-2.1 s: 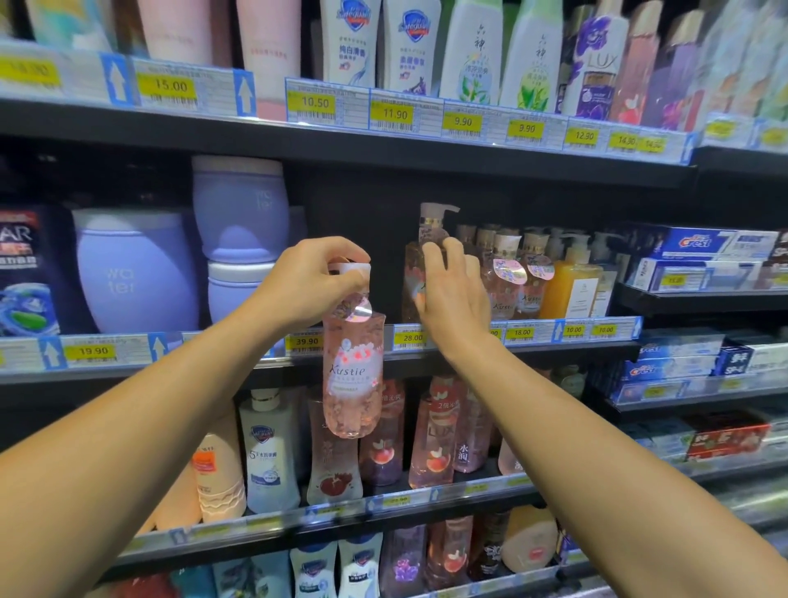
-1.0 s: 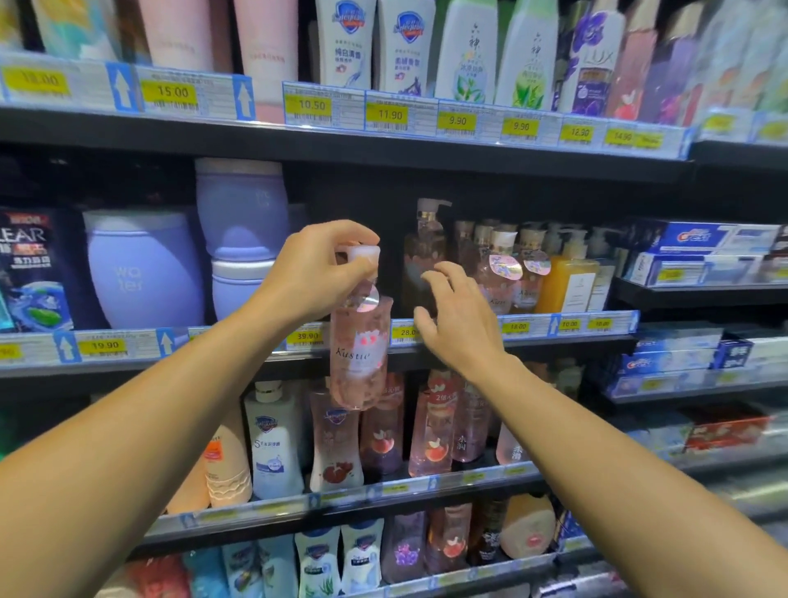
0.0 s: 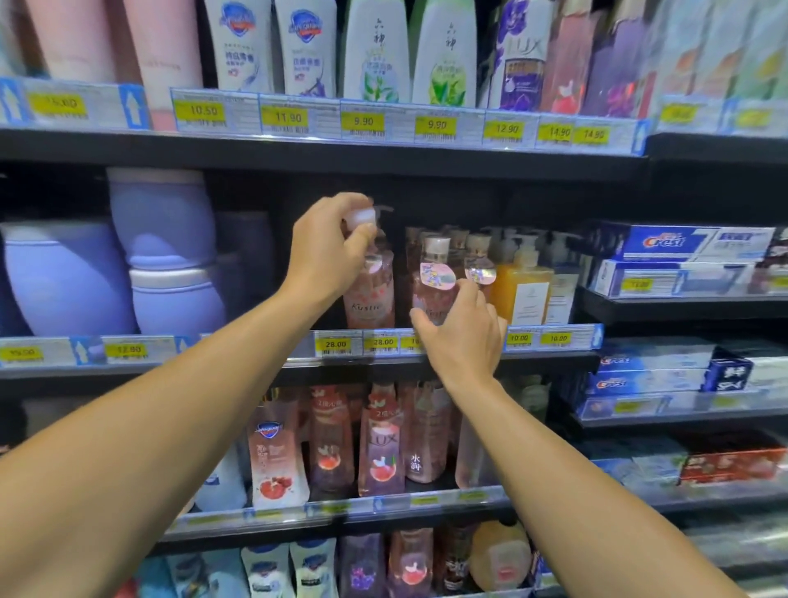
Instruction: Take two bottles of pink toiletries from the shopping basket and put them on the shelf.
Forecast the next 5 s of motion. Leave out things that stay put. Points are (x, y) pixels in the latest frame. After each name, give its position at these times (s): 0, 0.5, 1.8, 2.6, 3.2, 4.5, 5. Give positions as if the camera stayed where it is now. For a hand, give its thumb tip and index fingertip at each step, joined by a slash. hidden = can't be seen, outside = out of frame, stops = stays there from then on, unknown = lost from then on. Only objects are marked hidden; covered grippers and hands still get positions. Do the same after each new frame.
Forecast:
left hand: (368, 220)/(368, 197) (384, 214)/(383, 199) (383, 312)/(359, 270) (375, 298)/(356, 228) (375, 294)/(375, 244) outside outside
right hand: (419, 298)/(461, 280) (428, 308)/(468, 287) (394, 381)/(398, 328) (396, 382)/(398, 328) (396, 382)/(399, 329) outside/(287, 580) outside

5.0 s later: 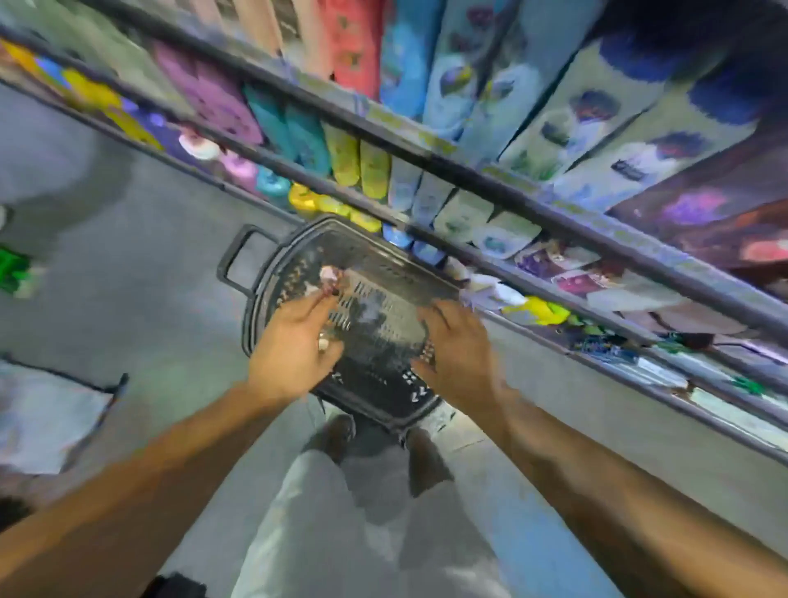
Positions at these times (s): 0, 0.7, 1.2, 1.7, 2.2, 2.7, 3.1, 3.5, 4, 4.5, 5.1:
pink pump bottle: (332, 280) (332, 280) (339, 284) (369, 298) (429, 238) hidden hidden hidden hidden hidden hidden
pink pump bottle: (317, 296) (317, 296) (325, 293) (330, 283) (335, 225) outside hidden hidden hidden hidden hidden
left hand: (342, 343)/(331, 303) (323, 313)/(313, 293) (319, 294)/(319, 291) (314, 280)/(320, 268) (346, 199)/(338, 160) unknown
right hand: (417, 373)/(424, 318) (338, 301)/(340, 275) (339, 287)/(342, 275) (365, 299)/(370, 286) (467, 211)/(467, 171) unknown

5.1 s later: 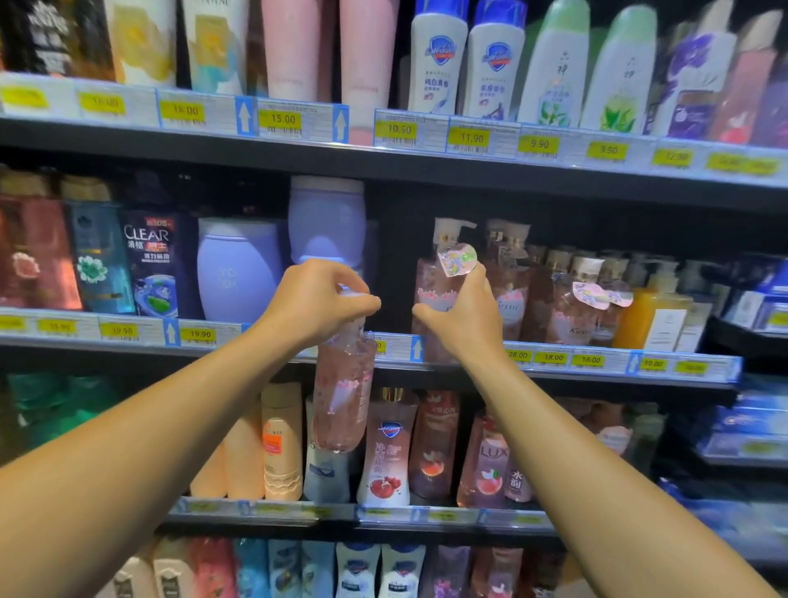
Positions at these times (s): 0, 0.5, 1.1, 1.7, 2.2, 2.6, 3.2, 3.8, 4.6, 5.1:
pink pump bottle: (440, 296) (439, 290) (444, 287) (442, 283) (441, 281) (448, 273) (448, 273) (448, 273) hidden hidden
pink pump bottle: (342, 382) (341, 384) (340, 383) (341, 383) (342, 382) (385, 338) (466, 333) (459, 268) (455, 293) (458, 294)
left hand: (373, 296)/(368, 306) (369, 297)/(366, 304) (367, 296)/(361, 304) (368, 294)/(362, 299) (369, 296)/(362, 302) (412, 238)/(390, 247) (469, 322)/(435, 284) (473, 301)/(454, 249) (473, 310)/(445, 277) (476, 310)/(444, 285)
right hand: (417, 303)/(459, 266) (424, 314)/(438, 262) (439, 311)/(451, 263) (452, 312)/(452, 272) (440, 298)/(448, 261) (364, 401)/(402, 334) (444, 385)/(452, 351) (487, 370)/(497, 321) (482, 390)/(495, 335) (483, 388)/(494, 335)

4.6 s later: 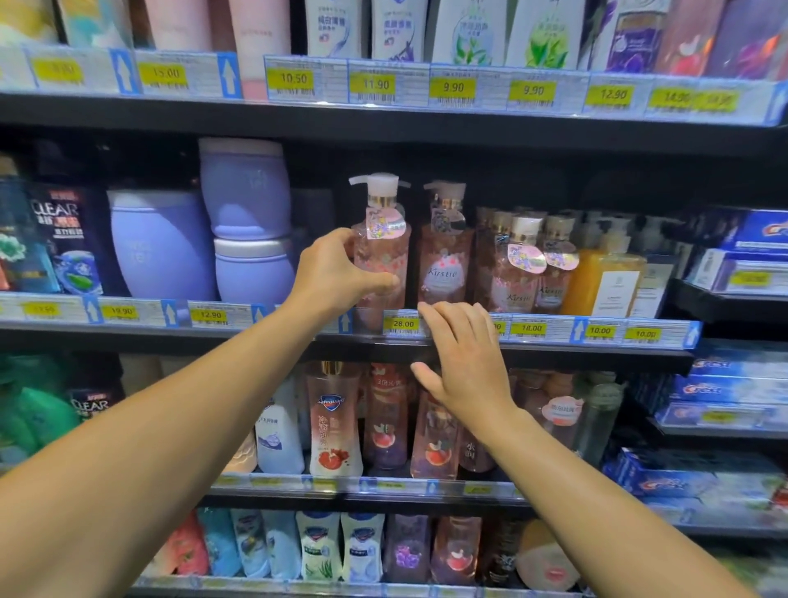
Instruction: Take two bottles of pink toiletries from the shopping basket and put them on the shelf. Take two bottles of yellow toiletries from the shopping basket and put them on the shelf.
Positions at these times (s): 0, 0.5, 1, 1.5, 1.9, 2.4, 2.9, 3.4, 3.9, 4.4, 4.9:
pink pump bottle: (380, 261) (384, 263) (386, 263) (385, 264) (382, 263) (346, 276) stops
left hand: (399, 278)/(374, 245) (404, 279)/(375, 254) (404, 285)/(378, 253) (395, 288)/(383, 266) (390, 291)/(374, 259) (312, 473)/(299, 421) outside outside outside outside outside
right hand: (417, 362)/(428, 305) (418, 360)/(427, 305) (417, 361)/(427, 305) (417, 362)/(427, 305) (418, 363)/(428, 304) (352, 505)/(363, 439) outside outside outside outside outside

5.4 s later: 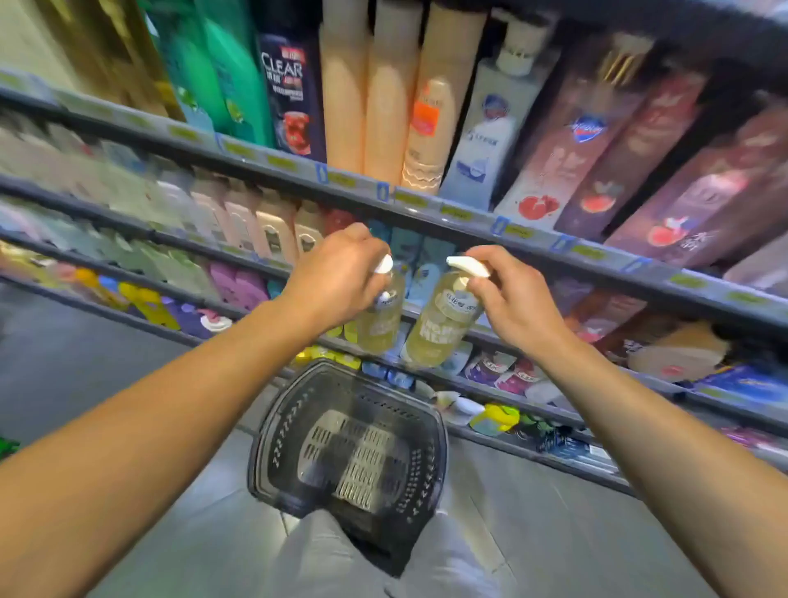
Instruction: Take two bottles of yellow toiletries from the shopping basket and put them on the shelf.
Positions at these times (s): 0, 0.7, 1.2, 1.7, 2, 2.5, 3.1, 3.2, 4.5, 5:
yellow pump bottle: (443, 318) (750, 84) hidden outside outside outside outside outside outside outside
yellow pump bottle: (379, 311) (514, 143) outside outside outside outside outside outside outside outside
left hand: (389, 271)/(378, 256) outside outside outside outside outside outside outside outside outside
right hand: (470, 282)/(464, 260) outside unknown

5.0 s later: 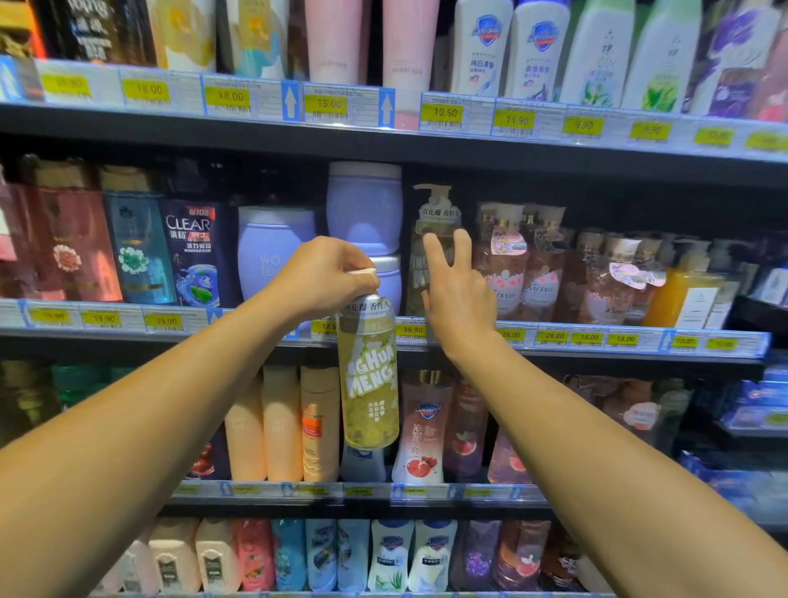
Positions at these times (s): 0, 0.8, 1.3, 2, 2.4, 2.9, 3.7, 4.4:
yellow pump bottle: (368, 369) (387, 329) (457, 299) (466, 236) (462, 247) (446, 262) stops
left hand: (373, 277)/(367, 294) (392, 241)/(382, 255) (487, 288)/(443, 231) (490, 257)/(456, 209) (484, 267)/(454, 222) (468, 269)/(437, 251) (462, 288)/(424, 271) (457, 298)/(418, 267)
right hand: (440, 298)/(432, 241) (370, 385)/(404, 314) (424, 358)/(473, 289) (512, 340)/(534, 300) (509, 346)/(528, 310) (509, 346)/(528, 309) (517, 330)/(535, 290) (491, 298)/(527, 238)

